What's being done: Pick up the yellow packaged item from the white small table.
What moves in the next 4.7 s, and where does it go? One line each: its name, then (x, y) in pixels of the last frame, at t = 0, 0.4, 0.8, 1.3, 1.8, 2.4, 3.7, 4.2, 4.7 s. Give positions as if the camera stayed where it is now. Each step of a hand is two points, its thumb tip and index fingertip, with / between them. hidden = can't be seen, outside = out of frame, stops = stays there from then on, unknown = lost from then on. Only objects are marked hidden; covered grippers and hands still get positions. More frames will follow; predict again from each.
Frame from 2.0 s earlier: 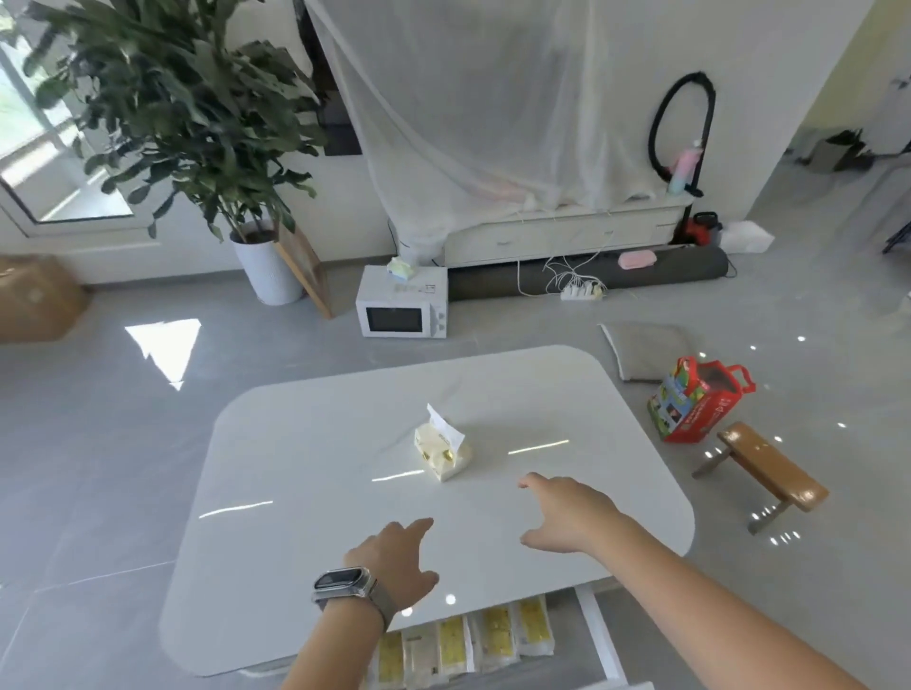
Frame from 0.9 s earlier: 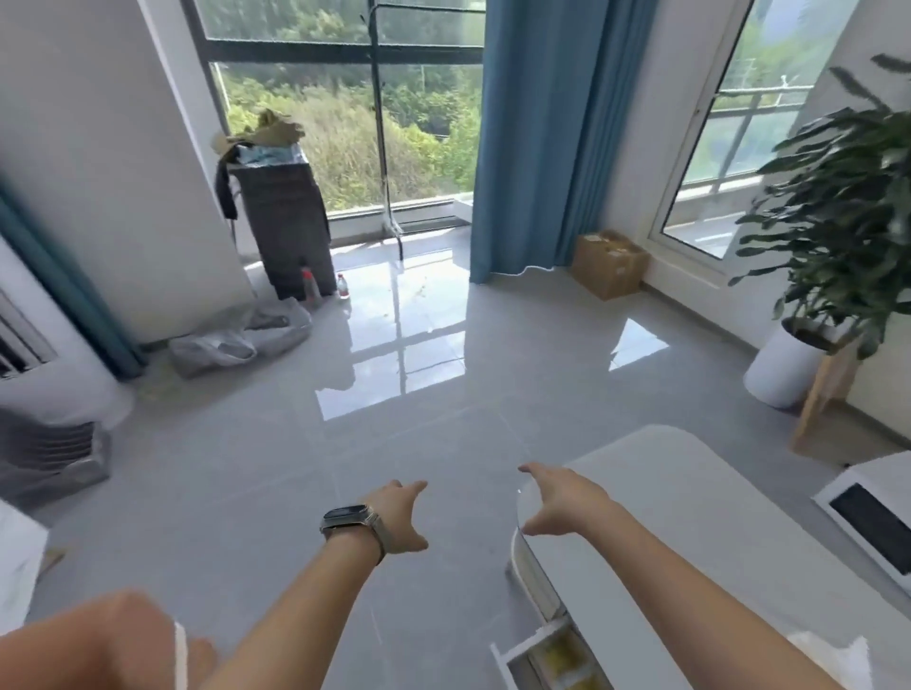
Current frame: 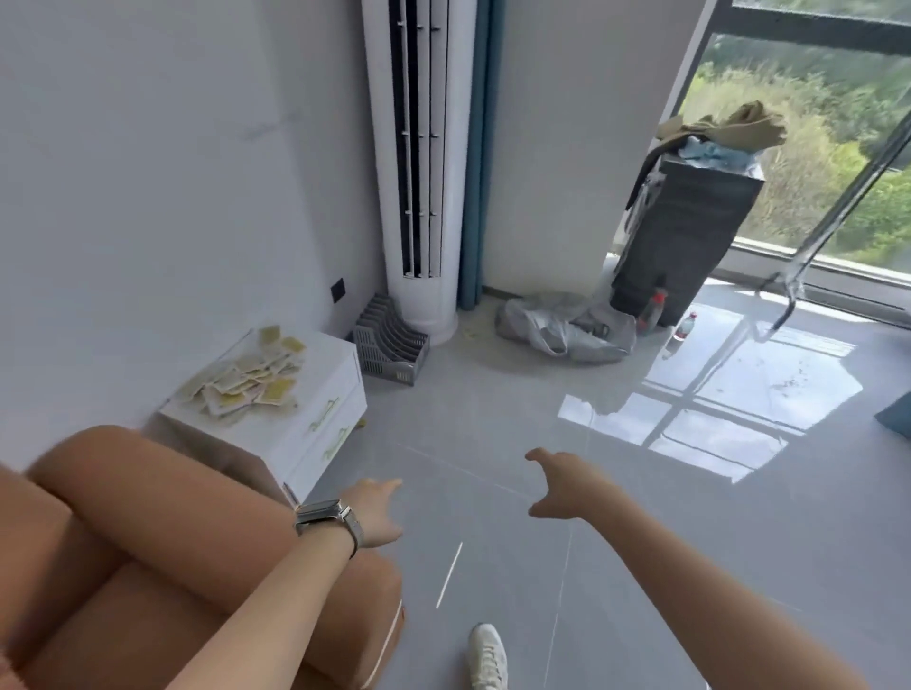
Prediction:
yellow patterned packet: hidden hidden (291, 343) (291, 343) (291, 343) (289, 342) (285, 326) (256, 334) (243, 367)
left hand: (399, 523)/(401, 472) (384, 410)/(374, 381) (313, 361)/(304, 344) (270, 327)/(264, 319) (263, 336)/(248, 327) (270, 355)/(258, 350) (271, 330)/(261, 334) (252, 327)/(257, 336) (236, 358)/(240, 367)
right hand: (530, 509)/(526, 451) (472, 372)/(457, 344) (388, 317)/(371, 304) (328, 284)/(314, 280) (303, 305)/(289, 303) (292, 344)/(294, 339) (285, 331)/(285, 324) (257, 327)/(249, 322) (269, 329)/(240, 331)

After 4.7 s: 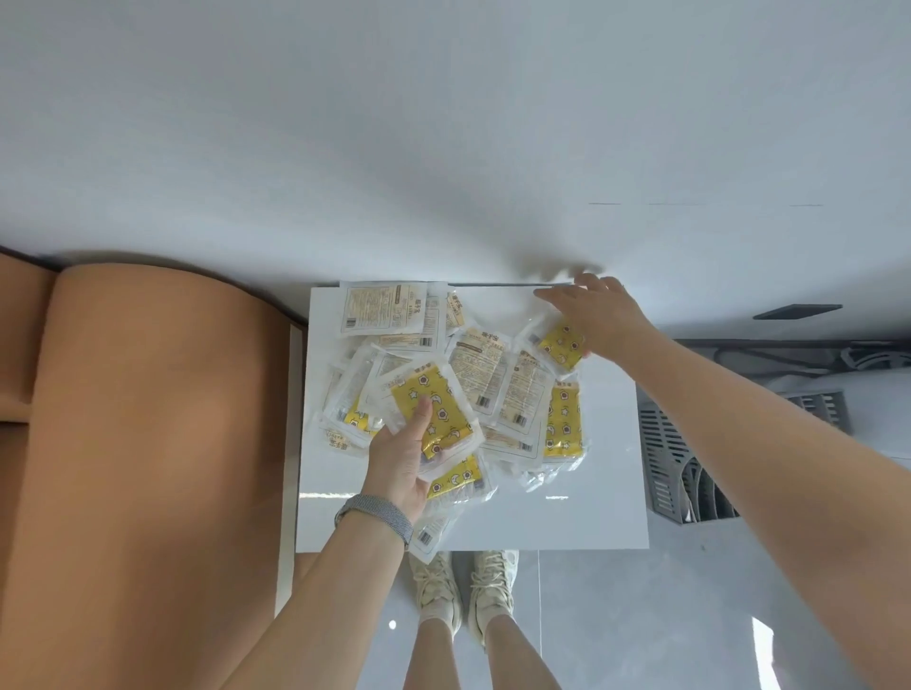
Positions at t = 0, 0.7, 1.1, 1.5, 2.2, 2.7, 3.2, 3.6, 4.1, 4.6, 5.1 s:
yellow patterned packet: (561, 343) (567, 329) (483, 397) (388, 400) (371, 414) (374, 407) (390, 413) (378, 420) (381, 425) stops
yellow patterned packet: (477, 364) (477, 364) (477, 364) (477, 364) (472, 363) (500, 369) (518, 392) (486, 388) (485, 387) (486, 396) (510, 406)
left hand: (433, 395)/(433, 392) (446, 370)/(446, 371) (488, 385)/(478, 375) (396, 392)/(393, 383) (373, 404)/(370, 392) (379, 395)/(377, 383) (399, 400)/(394, 390) (387, 409)/(386, 397) (388, 416)/(386, 403) (391, 419)/(387, 406) (397, 412)/(394, 397)
right hand: (582, 333)/(542, 282) (566, 329)/(573, 332) (481, 393)/(490, 402) (502, 356)/(523, 334) (426, 355)/(492, 355) (492, 373)/(505, 354) (506, 368)/(516, 396) (473, 381)/(492, 397) (473, 384)/(497, 392) (475, 388)/(520, 333) (483, 394)/(501, 380)

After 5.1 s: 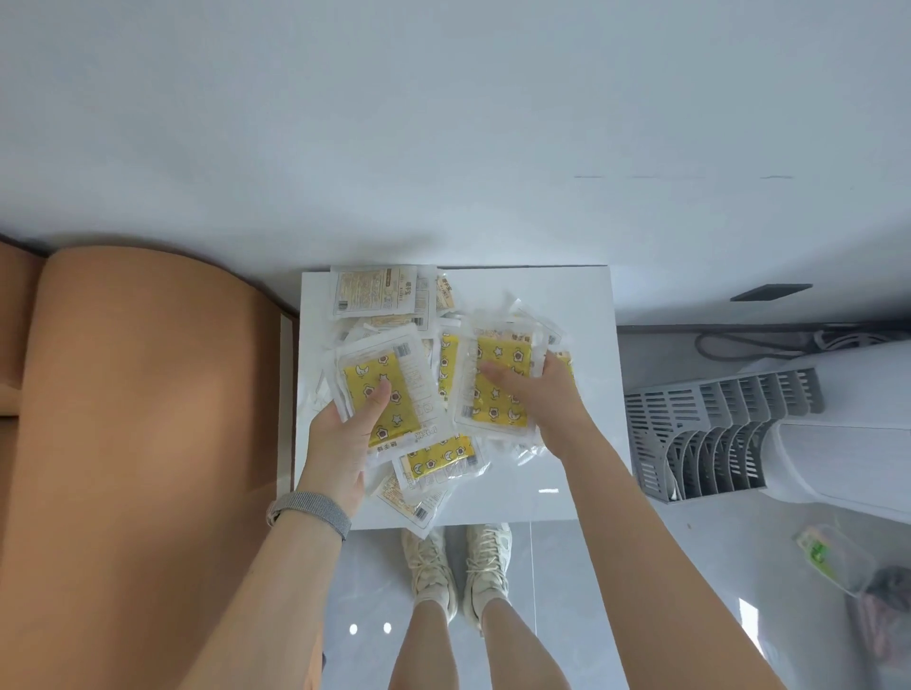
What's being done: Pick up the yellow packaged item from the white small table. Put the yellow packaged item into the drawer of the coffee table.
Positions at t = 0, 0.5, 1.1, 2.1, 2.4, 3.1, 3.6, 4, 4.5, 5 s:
yellow patterned packet: (382, 397) (529, 370) hidden hidden hidden hidden hidden hidden hidden hidden
yellow patterned packet: (501, 380) outside hidden hidden hidden hidden hidden hidden hidden hidden
left hand: (393, 384)/(389, 371) (595, 341)/(586, 313) unknown
right hand: (476, 366)/(492, 355) outside/(855, 363) unknown

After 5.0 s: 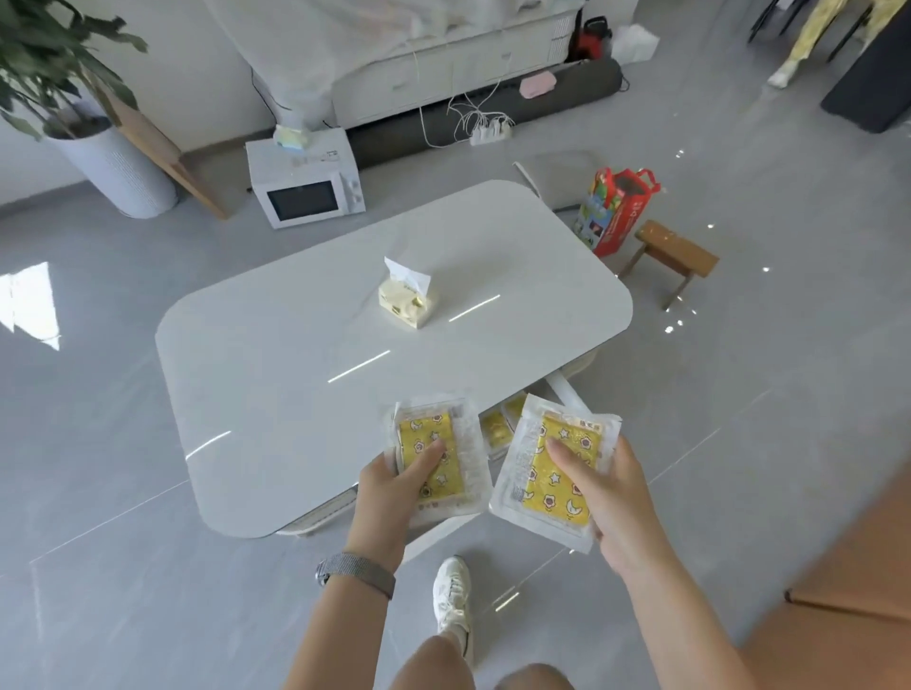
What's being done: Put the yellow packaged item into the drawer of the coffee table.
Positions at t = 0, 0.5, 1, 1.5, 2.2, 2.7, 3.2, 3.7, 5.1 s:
yellow patterned packet: (431, 455) (534, 406) (516, 451) (499, 434) (493, 439) hidden hidden hidden hidden
yellow patterned packet: (561, 471) (638, 412) (570, 430) (523, 426) (519, 429) (514, 431) (507, 431) (505, 433) (542, 394)
left hand: (440, 443)/(443, 453) (539, 396)/(544, 403) (520, 446)/(513, 442) (499, 425)/(504, 426) (492, 432)/(498, 429) (507, 424)/(510, 418) (497, 421)/(501, 414) (491, 421)/(481, 414) (504, 439)/(496, 428)
right hand: (546, 443)/(561, 421) (630, 387)/(631, 375) (564, 418)/(562, 406) (523, 416)/(518, 412) (516, 418)/(512, 409) (513, 420)/(511, 394) (507, 420)/(501, 412) (507, 426)/(498, 410) (539, 390)/(546, 382)

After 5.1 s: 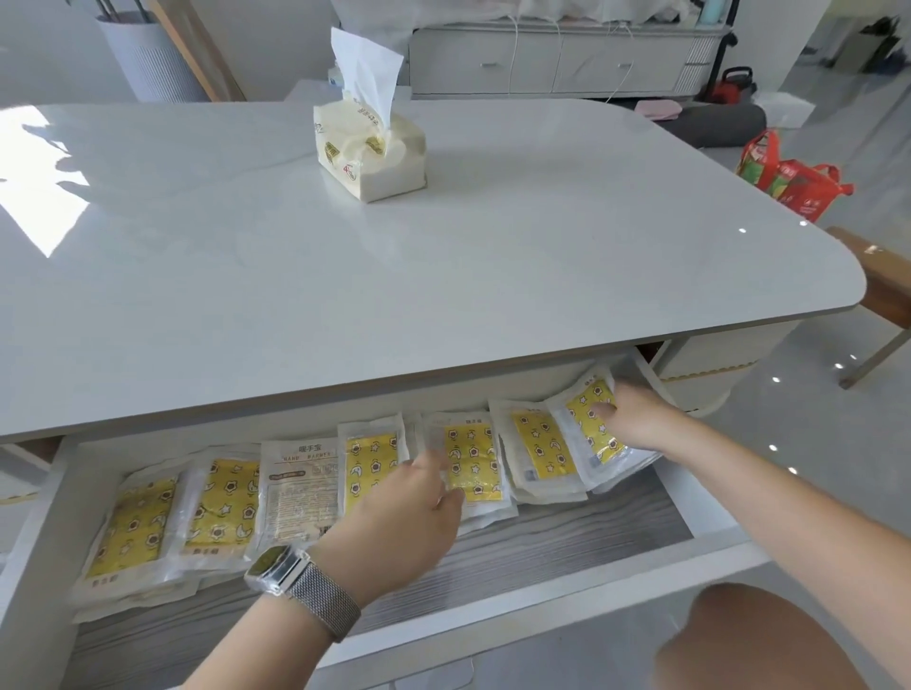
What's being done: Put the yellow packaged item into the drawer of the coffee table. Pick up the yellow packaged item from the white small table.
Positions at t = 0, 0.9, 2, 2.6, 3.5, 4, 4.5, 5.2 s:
yellow patterned packet: (598, 420) (591, 430) (642, 384) (642, 384) hidden hidden hidden hidden
left hand: (461, 473)/(454, 446) (447, 475)/(441, 443) (407, 348)/(409, 306) unknown
right hand: (593, 399)/(613, 393) (616, 447)/(610, 395) (660, 329)/(642, 299) unknown

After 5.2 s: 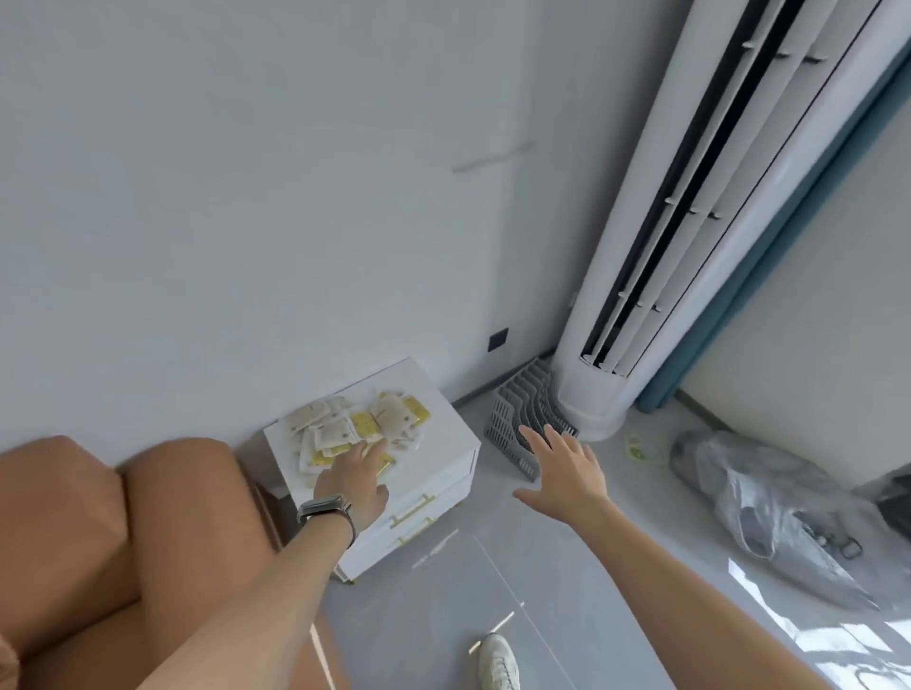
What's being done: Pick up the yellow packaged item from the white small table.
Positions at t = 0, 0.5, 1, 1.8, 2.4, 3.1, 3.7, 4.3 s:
yellow patterned packet: (394, 417) (394, 417) (394, 417) (393, 413) (370, 405) (334, 445) (334, 450) (335, 436)
left hand: (382, 480)/(386, 435) (330, 419)/(318, 392) (342, 438)/(329, 418) (380, 444)/(366, 428) (365, 383)/(372, 388) (329, 426)/(327, 426) (327, 430)/(327, 433) (322, 411)/(331, 421)
right hand: (512, 489)/(523, 421) (387, 405)/(388, 370) (383, 422)/(387, 399) (381, 415)/(394, 388) (364, 383)/(355, 389) (354, 432)/(368, 394) (356, 432)/(365, 405) (359, 404)/(361, 401)

